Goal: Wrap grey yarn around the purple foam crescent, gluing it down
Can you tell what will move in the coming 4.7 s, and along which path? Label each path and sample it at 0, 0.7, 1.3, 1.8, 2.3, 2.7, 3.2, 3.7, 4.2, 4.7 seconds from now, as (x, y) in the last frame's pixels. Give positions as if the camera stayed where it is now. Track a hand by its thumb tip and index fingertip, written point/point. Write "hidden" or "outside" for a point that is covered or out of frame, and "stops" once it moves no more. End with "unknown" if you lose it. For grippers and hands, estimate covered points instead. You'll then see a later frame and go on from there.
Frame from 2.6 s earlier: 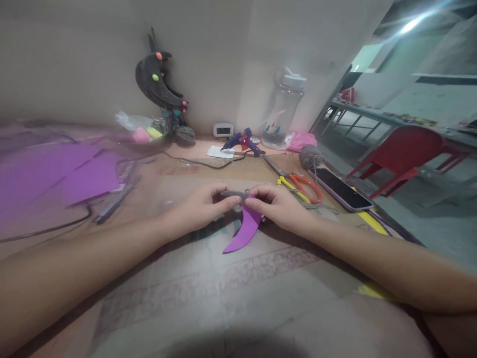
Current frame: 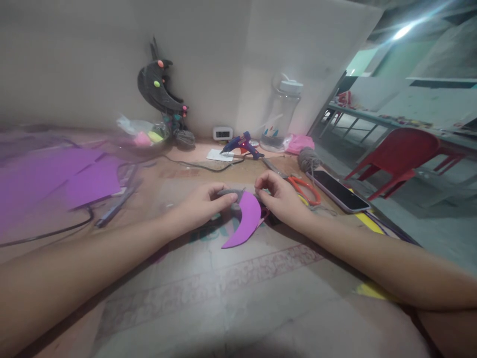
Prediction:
purple foam crescent partly wrapped in grey yarn: (250, 212) (250, 212) (249, 210) (248, 214) (248, 215) (248, 219) (249, 225) (249, 214) (248, 214) (250, 222)
right hand: (260, 192)/(258, 188) (264, 191)/(259, 188) (251, 192)/(256, 204) (253, 191)/(256, 197) (249, 200)/(245, 188) (249, 195)/(248, 198) (247, 198)/(246, 201) (256, 184)/(255, 194) (250, 193)/(251, 201) (245, 204)/(246, 207)

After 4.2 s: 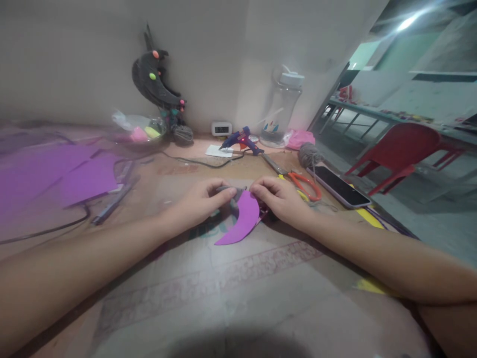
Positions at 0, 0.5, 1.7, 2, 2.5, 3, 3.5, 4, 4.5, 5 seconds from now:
purple foam crescent partly wrapped in grey yarn: (248, 210) (250, 219) (252, 210) (251, 209) (247, 201) (245, 199) (246, 206) (239, 211) (230, 214) (229, 216)
pink-handled thread snips: (262, 215) (262, 215) (262, 215) (262, 215) (262, 215) (247, 237) (258, 183) (251, 197) stops
left hand: (239, 191)/(233, 203) (240, 199)/(234, 209) (241, 193)/(236, 203) (240, 193)/(235, 204) (231, 183)/(224, 195) (229, 181)/(221, 194) (231, 187)/(224, 199) (235, 187)/(227, 200) (231, 185)/(221, 199) (232, 186)/(223, 200)
right hand: (250, 189)/(250, 197) (245, 200)/(246, 203) (251, 188)/(250, 187) (257, 190)/(250, 185) (259, 188)/(257, 190) (259, 234)/(258, 238) (265, 183)/(251, 179) (246, 205)/(241, 196) (249, 203)/(243, 193) (249, 200)/(246, 193)

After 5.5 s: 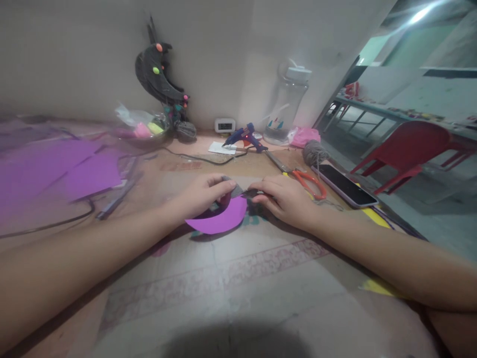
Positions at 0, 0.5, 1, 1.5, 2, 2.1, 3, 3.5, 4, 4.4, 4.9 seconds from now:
purple foam crescent partly wrapped in grey yarn: (233, 214) (233, 214) (234, 214) (236, 214) (236, 213) (236, 213) (234, 214) (235, 213) (235, 214) (235, 214) (235, 203)
pink-handled thread snips: (253, 193) (253, 194) (254, 195) (254, 195) (254, 192) (254, 192) (253, 193) (254, 193) (253, 195) (253, 195) (250, 230)
right hand: (252, 199)/(250, 192) (252, 199)/(252, 194) (252, 200)/(251, 194) (254, 200)/(251, 194) (256, 195)/(252, 192) (255, 195)/(252, 193) (253, 197)/(251, 193) (255, 198)/(251, 194) (253, 201)/(249, 194) (251, 202)/(249, 195) (252, 237)/(245, 217)

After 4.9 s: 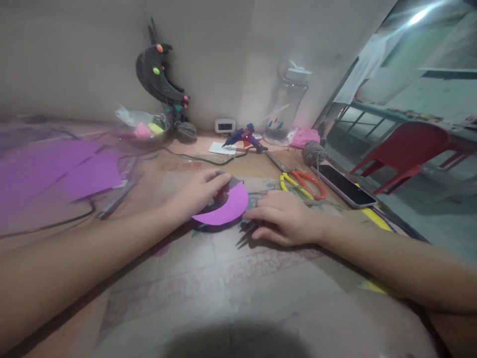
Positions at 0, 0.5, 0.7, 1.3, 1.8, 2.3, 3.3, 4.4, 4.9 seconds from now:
purple foam crescent partly wrapped in grey yarn: (236, 203) (240, 206) (240, 208) (241, 210) (240, 210) (240, 211) (241, 217) (244, 224) (243, 232)
pink-handled thread snips: (250, 230) (254, 229) (254, 229) (254, 229) (254, 229) (254, 229) (252, 233) (277, 211) (276, 219)
left hand: (232, 177)/(224, 192) (236, 180)/(228, 195) (238, 182)/(231, 198) (241, 186)/(234, 200) (240, 186)/(233, 198) (239, 189)/(234, 199) (238, 184)/(230, 199) (244, 190)/(235, 204) (243, 203)/(240, 208)
right hand: (252, 237)/(245, 217) (254, 196)/(255, 203) (251, 201)/(251, 208) (251, 200)/(255, 209) (251, 202)/(254, 211) (250, 204)/(255, 212) (261, 239)/(259, 229) (252, 216)/(259, 221) (250, 221)/(258, 226)

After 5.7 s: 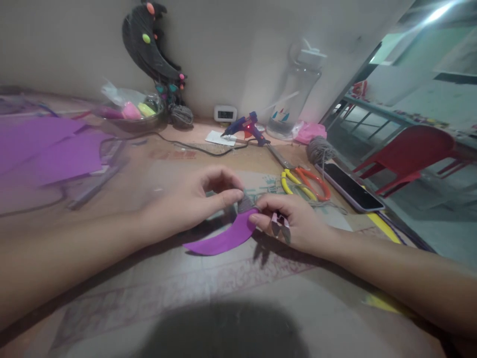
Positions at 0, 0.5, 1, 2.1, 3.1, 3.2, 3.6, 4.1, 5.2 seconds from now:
purple foam crescent partly wrapped in grey yarn: (240, 229) (240, 227) (237, 233) (229, 246) (229, 244) stops
pink-handled thread snips: (280, 224) (285, 231) (279, 235) (260, 208) stops
left hand: (243, 193)/(238, 190) (243, 193)/(242, 194) (243, 195)/(232, 217) stops
right hand: (249, 221)/(257, 226) (251, 222)/(259, 226) (249, 236)/(254, 225) (263, 211)/(253, 199) stops

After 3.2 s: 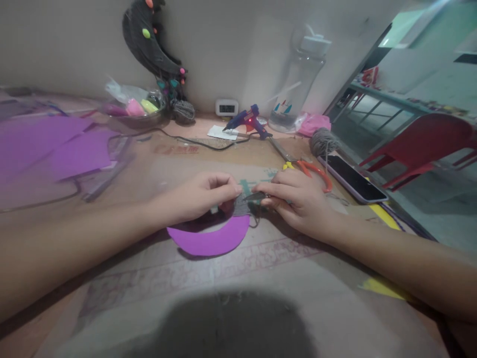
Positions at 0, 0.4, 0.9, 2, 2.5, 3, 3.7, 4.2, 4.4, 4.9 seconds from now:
purple foam crescent partly wrapped in grey yarn: (231, 232) (236, 233) (232, 233) (234, 231) (232, 233) (235, 233) (237, 233) (247, 222) (247, 223) (240, 235)
pink-handled thread snips: (259, 198) (261, 198) (259, 198) (261, 198) (260, 198) (261, 197) (261, 197) (278, 206) (278, 214) (273, 227)
left hand: (244, 189)/(230, 205) (244, 189)/(232, 205) (244, 190)/(230, 207) (244, 189)/(231, 205) (244, 190)/(231, 206) (244, 190)/(231, 205) (246, 189)/(232, 206) (244, 185)/(234, 199) (245, 185)/(238, 198) (248, 199)/(240, 210)
right hand: (262, 201)/(254, 192) (263, 203)/(253, 189) (261, 203)/(251, 190) (263, 202)/(254, 189) (262, 201)/(253, 191) (263, 204)/(253, 190) (263, 201)/(253, 190) (260, 210)/(259, 201) (253, 215)/(264, 219) (249, 223)/(269, 229)

